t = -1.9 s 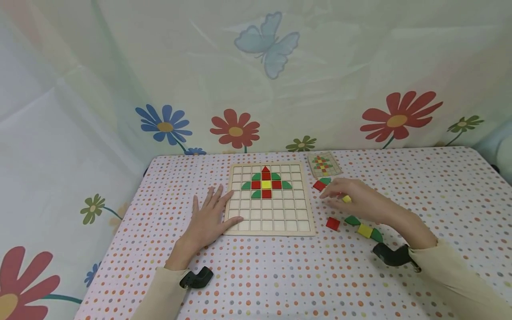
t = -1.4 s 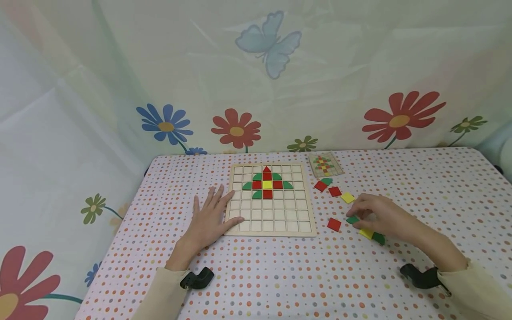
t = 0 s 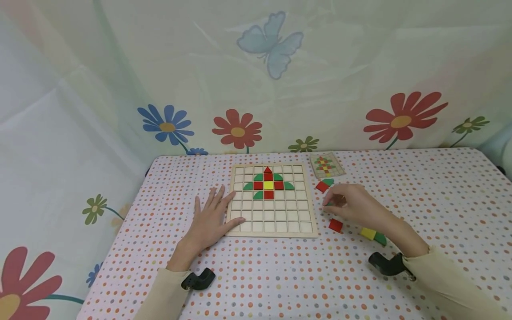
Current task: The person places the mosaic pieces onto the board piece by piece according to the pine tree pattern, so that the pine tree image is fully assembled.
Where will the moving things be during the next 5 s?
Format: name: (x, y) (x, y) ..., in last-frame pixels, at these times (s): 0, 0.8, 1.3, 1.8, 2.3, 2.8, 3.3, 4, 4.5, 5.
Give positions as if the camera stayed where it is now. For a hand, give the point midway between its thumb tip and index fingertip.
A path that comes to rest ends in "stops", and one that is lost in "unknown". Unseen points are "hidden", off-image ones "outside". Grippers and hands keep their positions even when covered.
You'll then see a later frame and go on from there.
green quarter-circle mosaic piece: hidden (290, 193) (278, 194) stops
green quarter-circle mosaic piece: (380, 238) (380, 238) (380, 238) (380, 238) (380, 238) (380, 238) (380, 238) (377, 233) (375, 231) (369, 228)
right hand: (336, 210) (299, 197) (288, 191) (287, 193) (286, 193) (290, 196) (345, 217) (385, 234) (384, 232) (373, 231)

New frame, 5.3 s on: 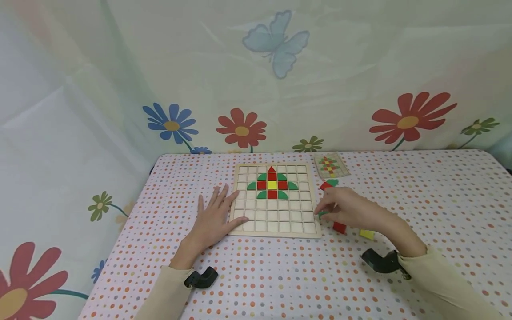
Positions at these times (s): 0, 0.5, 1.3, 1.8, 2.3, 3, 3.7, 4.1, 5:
green quarter-circle mosaic piece: (323, 214) (267, 207) (250, 204) stops
red square mosaic piece: (339, 228) (339, 228) (339, 228) (339, 228) (339, 228) (339, 228) (339, 226) (339, 225) (277, 203)
right hand: (329, 219) (276, 210) (260, 202) (260, 205) (260, 205) (316, 216) (348, 229) (348, 228) (287, 204)

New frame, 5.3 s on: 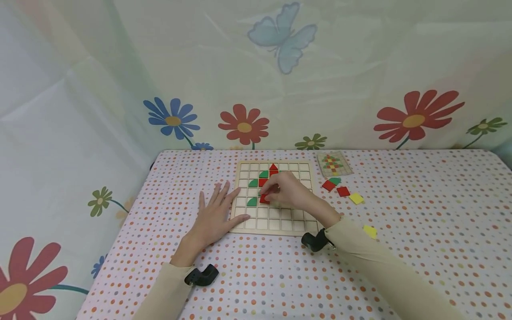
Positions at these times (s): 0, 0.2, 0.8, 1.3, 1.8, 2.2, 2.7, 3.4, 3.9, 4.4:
yellow square mosaic piece: (357, 198) (357, 198) (357, 198) (357, 198) (357, 198) (357, 198) (355, 196) (356, 195) (355, 195) (300, 194)
right hand: (275, 197) (271, 199) (271, 199) (273, 201) (288, 205) (352, 194) (366, 196) (368, 198) (364, 197) (310, 193)

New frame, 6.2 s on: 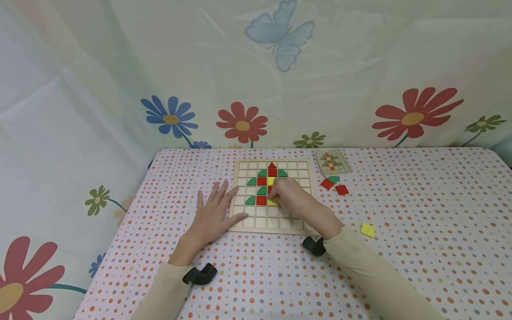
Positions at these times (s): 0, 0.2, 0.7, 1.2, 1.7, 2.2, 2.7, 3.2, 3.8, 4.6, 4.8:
red square mosaic piece: (342, 189) (342, 189) (342, 189) (342, 189) (340, 188) (342, 187) (343, 189) (304, 191) (284, 199) stops
right hand: (282, 199) (282, 199) (298, 201) (345, 194) (348, 191) (350, 190) (351, 193) (313, 192) (293, 198) stops

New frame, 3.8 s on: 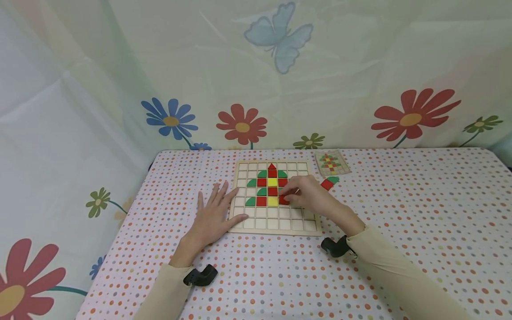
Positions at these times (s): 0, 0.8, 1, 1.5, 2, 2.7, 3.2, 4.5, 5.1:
green quarter-circle mosaic piece: (334, 180) (334, 180) (334, 180) (334, 180) (333, 180) (333, 180) (339, 186) (295, 200) (294, 203)
right hand: (293, 199) (292, 201) (292, 201) (294, 200) (326, 188) (340, 185) (347, 189) (305, 199) (303, 200)

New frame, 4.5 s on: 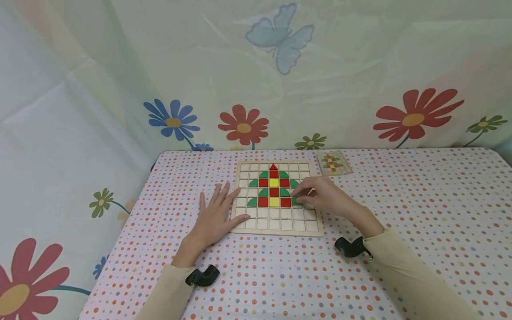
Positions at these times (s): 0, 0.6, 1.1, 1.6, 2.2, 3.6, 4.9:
red square mosaic piece: (329, 185) (329, 185) (329, 185) (329, 185) (328, 187) (321, 187) (274, 213)
right hand: (307, 200) (305, 200) (305, 202) (311, 204) (339, 189) (328, 190) (283, 211)

